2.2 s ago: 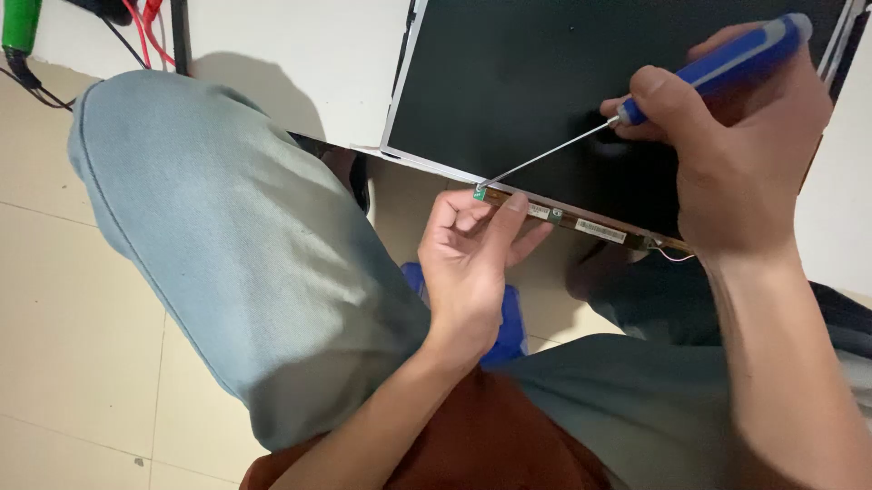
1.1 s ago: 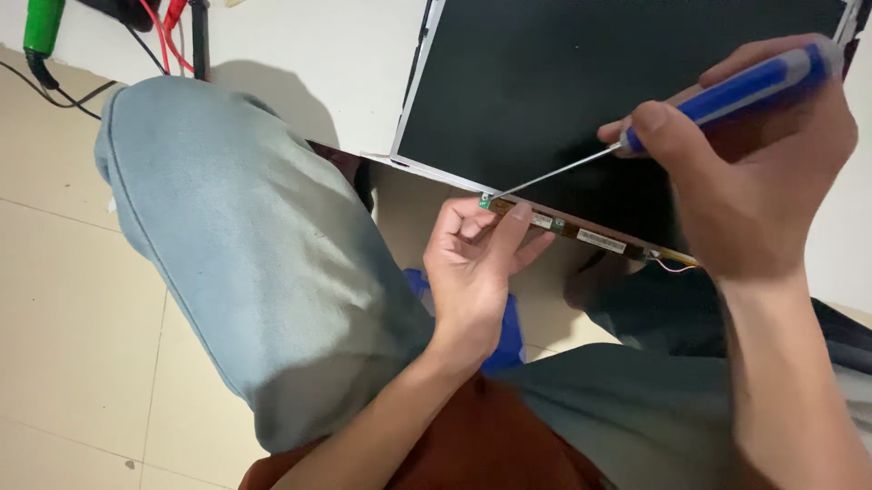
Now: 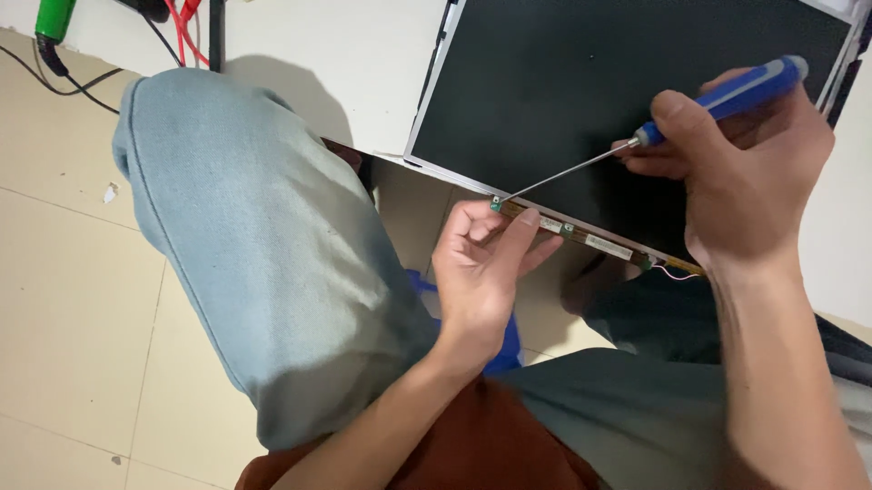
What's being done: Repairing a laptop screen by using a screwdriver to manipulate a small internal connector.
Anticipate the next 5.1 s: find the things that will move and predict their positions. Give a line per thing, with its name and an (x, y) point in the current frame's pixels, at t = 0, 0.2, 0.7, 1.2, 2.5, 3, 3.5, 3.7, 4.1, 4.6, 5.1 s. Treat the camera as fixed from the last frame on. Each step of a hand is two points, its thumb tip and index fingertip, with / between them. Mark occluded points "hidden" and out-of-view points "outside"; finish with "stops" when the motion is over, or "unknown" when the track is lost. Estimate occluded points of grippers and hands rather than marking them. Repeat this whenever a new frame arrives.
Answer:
left hand: (527, 219)/(502, 230) (529, 218)/(502, 232) (528, 221)/(502, 226) (530, 219)/(502, 231) (494, 201)/(501, 236) (498, 202)/(497, 232) (491, 206)/(494, 225) stops
right hand: (660, 100)/(703, 97) (667, 93)/(701, 93) (653, 101)/(697, 95) (650, 96)/(679, 99) (665, 107)/(704, 105) (664, 103)/(701, 102) (660, 106)/(697, 110) (664, 100)/(695, 106) (658, 99)/(686, 122) (658, 95)/(680, 123) (663, 88)/(682, 110)

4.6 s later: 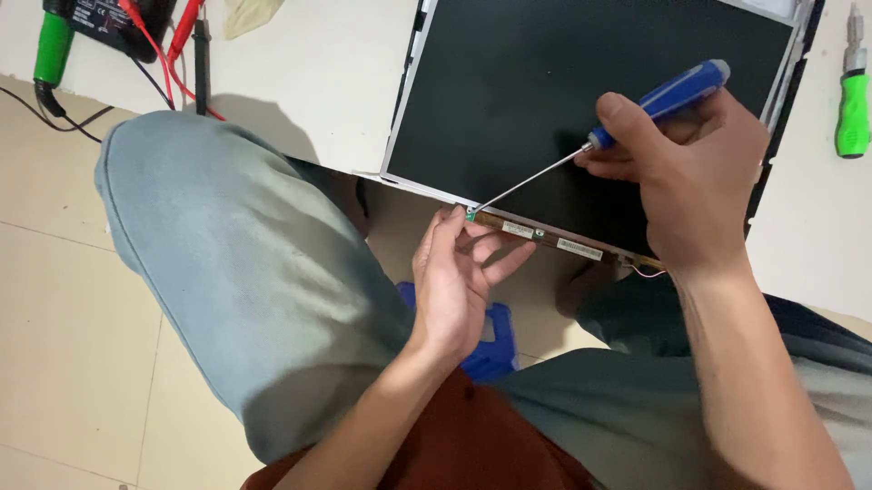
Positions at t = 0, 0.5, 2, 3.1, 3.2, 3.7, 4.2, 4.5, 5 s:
blue and grey screwdriver: (604, 135) (601, 128) (594, 125) (595, 124) (593, 124) (593, 118) (605, 106) (602, 107) (593, 109)
right hand: (598, 101)/(623, 125) (600, 94)/(623, 113) (588, 88)/(607, 105) (590, 87)/(619, 108) (591, 88)/(618, 107) (576, 97)/(611, 68) (599, 62)/(654, 23) (584, 65)/(657, 34) (576, 65)/(647, 30)

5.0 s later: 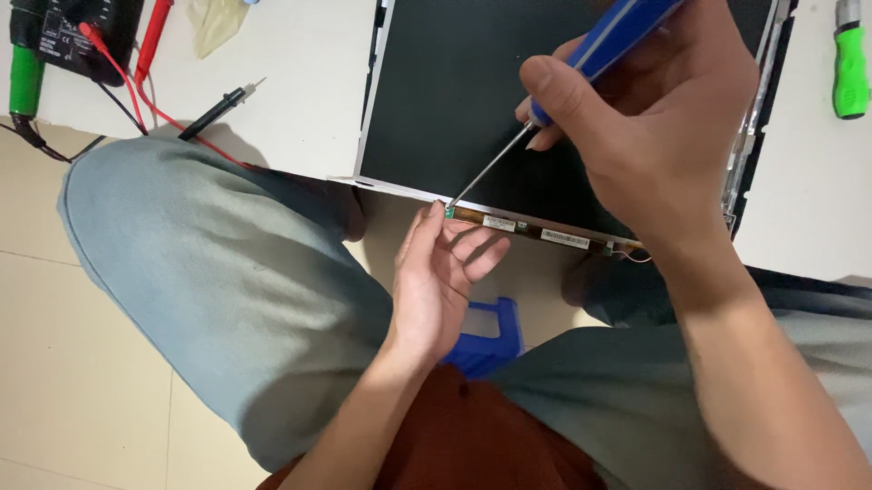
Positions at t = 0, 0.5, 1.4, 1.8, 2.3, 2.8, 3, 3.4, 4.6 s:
blue and grey screwdriver: (550, 103) (546, 106) (544, 100) (553, 98) (569, 99) (560, 93) (565, 94) (568, 94) (575, 105)
narrow inverter circuit board: (527, 230) (525, 229) (520, 231) (519, 233) (516, 230) (506, 220) (505, 222) (506, 223) (511, 227)
left hand: (437, 207)/(454, 234) (435, 212)/(451, 235) (446, 214)/(460, 229) (447, 214)/(462, 228) (452, 218)/(462, 225) (453, 215)/(461, 232) (452, 220)/(463, 225) (453, 219)/(468, 220) (462, 226)/(449, 215)
right hand: (527, 59)/(598, 15) (523, 60)/(582, 7) (521, 53)/(580, 17) (528, 52)/(588, 16) (543, 58)/(600, 19) (531, 51)/(590, 15) (543, 49)/(594, 18) (555, 40)/(598, 32) (578, 49)/(610, 49)

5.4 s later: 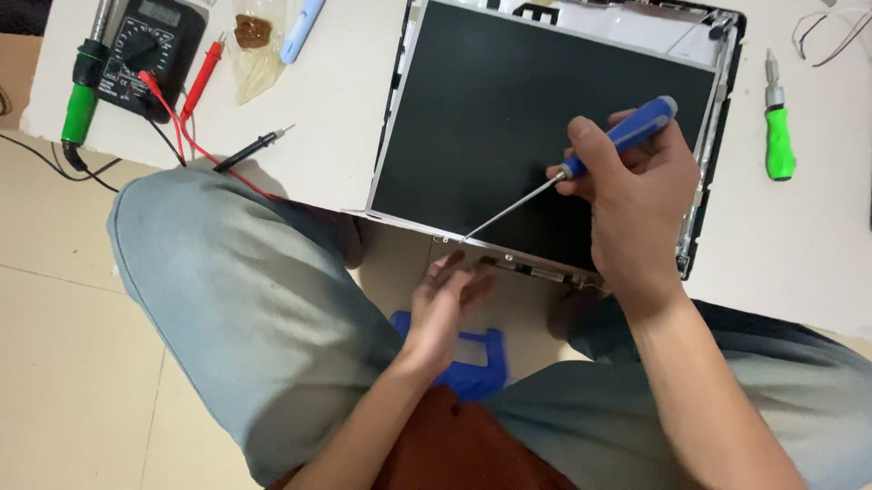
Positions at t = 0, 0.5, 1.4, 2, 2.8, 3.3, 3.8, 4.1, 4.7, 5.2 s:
blue and grey screwdriver: (575, 166) (627, 171) (657, 189) (687, 202) (688, 213) (658, 207) (651, 208) (648, 204) (599, 167) (597, 208)
tiny silver screw: hidden (476, 247) (485, 274) (491, 285) (492, 286) (481, 283) (470, 279) (465, 278) (470, 244) (474, 241)
left hand: (469, 268)/(464, 252) (479, 284)/(467, 240) (495, 279)/(495, 270) (496, 283)/(493, 278) (480, 292)/(484, 276) (469, 279)/(472, 269) (459, 279)/(463, 266) (463, 284)/(462, 267) (432, 264)/(420, 247) (437, 240)/(418, 233)
right hand: (581, 122)/(604, 127) (646, 109)/(671, 124) (685, 116)/(702, 130) (731, 123)/(749, 139) (742, 135)/(777, 118) (695, 137)/(729, 141) (690, 142)/(725, 128) (686, 136)/(724, 127) (612, 105)/(650, 108) (606, 198)/(602, 181)

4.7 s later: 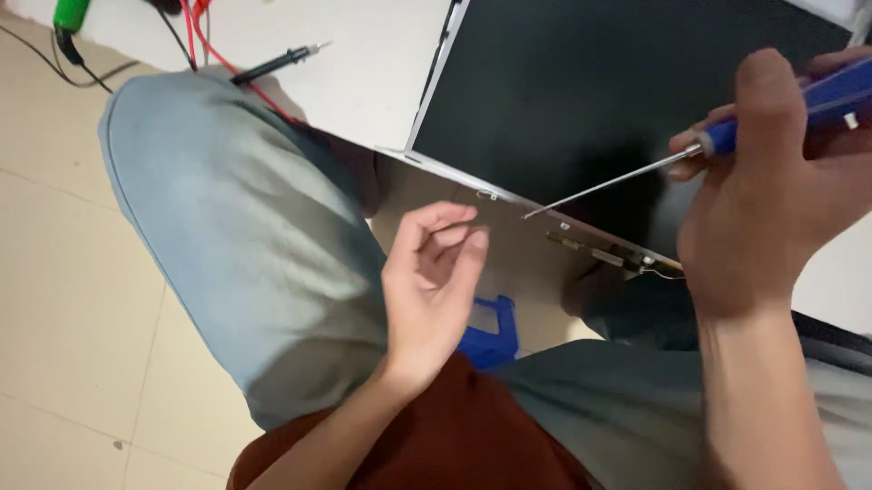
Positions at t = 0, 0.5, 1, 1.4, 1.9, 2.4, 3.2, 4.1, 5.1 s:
blue and grey screwdriver: (708, 144) (676, 193) (810, 234) (727, 204) (670, 186) (652, 177) (642, 171) (646, 164) (630, 122)
tiny silver screw: (525, 218) (516, 212) (568, 240) (524, 222) (499, 208) (491, 203) stops
left hand: (478, 236)/(466, 215) (484, 209)/(462, 198) (474, 204)/(467, 199) (476, 204)/(471, 201) (475, 200)/(475, 199) (467, 199)/(474, 198) (462, 202)/(457, 180) (463, 198)/(454, 181) (467, 192)/(452, 180)
right hand: (756, 64)/(800, 74) (690, 182)/(690, 162) (825, 205)/(833, 219) (759, 170)/(738, 189) (715, 124)/(680, 165) (707, 95)/(667, 165) (690, 87)/(652, 160) (696, 74)/(662, 151) (644, 56)/(664, 76)

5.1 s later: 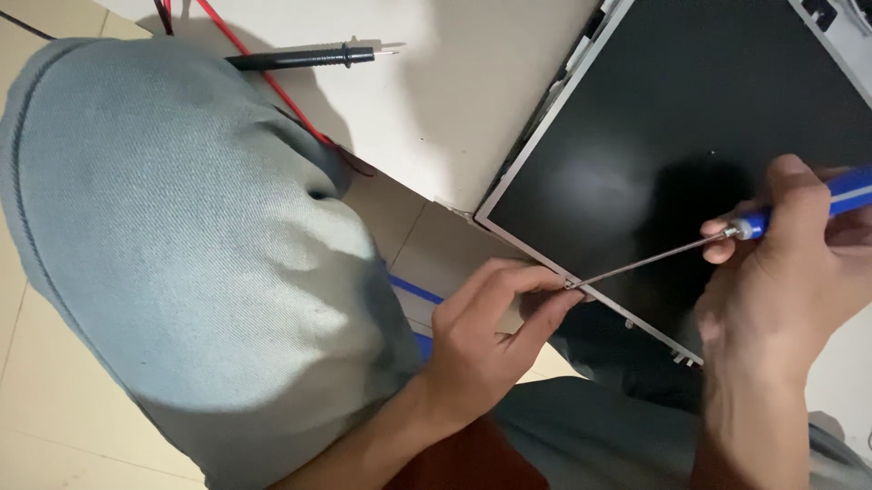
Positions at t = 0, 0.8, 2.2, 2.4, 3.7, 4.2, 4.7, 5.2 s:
blue and grey screwdriver: (738, 229) (736, 230) (759, 273) (749, 277) hidden hidden hidden outside
tiny silver screw: (570, 287) (575, 285) (586, 288) (580, 288) (620, 303) (614, 297) (601, 288) (653, 307)
left hand: (575, 296)/(563, 282) (573, 290)/(569, 286) (584, 300)/(579, 286) (581, 295)/(579, 292) (605, 312)/(609, 310) (604, 304)/(610, 300) (591, 298)/(592, 294) (595, 297)/(595, 293)
right hand: (786, 167)/(796, 194) (785, 169)/(805, 193) (827, 207)/(791, 246) (771, 265)/(742, 280) unknown

